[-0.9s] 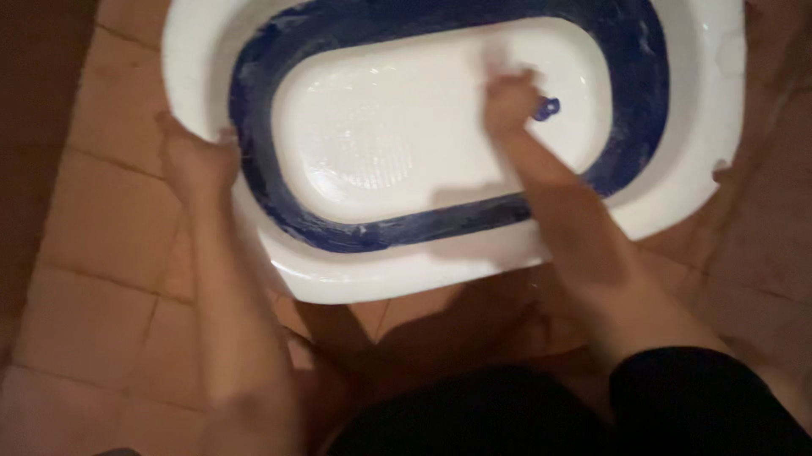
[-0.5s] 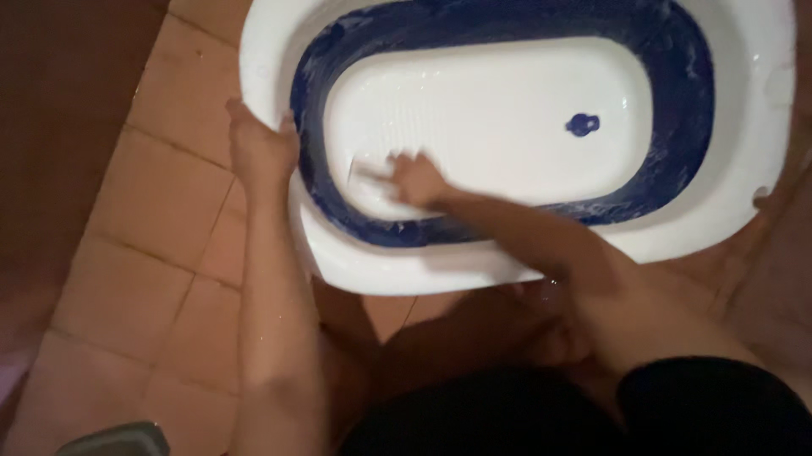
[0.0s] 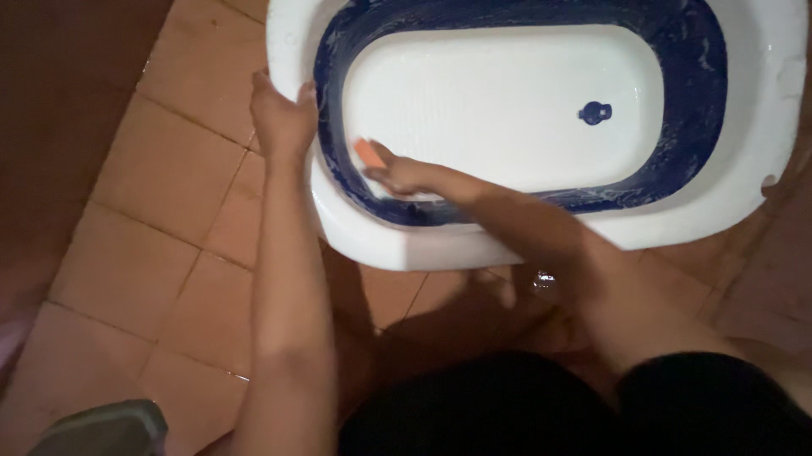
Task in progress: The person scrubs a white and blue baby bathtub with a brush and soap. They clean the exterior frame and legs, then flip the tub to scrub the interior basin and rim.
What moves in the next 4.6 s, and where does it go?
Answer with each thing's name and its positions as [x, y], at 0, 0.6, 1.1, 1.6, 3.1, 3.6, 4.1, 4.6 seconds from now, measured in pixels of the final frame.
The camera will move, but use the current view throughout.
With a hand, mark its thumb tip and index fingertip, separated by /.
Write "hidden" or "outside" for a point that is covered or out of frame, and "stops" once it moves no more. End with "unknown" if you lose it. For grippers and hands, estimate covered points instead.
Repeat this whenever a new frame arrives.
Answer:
white and blue baby bathtub: [518, 108] [521, 89] [488, 88] [493, 74] [468, 86] [469, 69] outside outside
orange and white scrub brush: [377, 163] [383, 175] [407, 250] [558, 194] [786, 3] outside outside outside
left hand: [311, 85]/[280, 70] [296, 56]/[267, 53] [260, 37]/[234, 28] [494, 178]/[465, 151] [565, 234]/[574, 210] [269, 44]/[160, 17] [216, 49]/[172, 34] [155, 69]/[89, 41]
right hand: [366, 169]/[376, 135] [371, 178]/[375, 143] [445, 251]/[454, 209] [548, 210]/[573, 174] [756, 7]/outside [744, 19]/outside outside outside

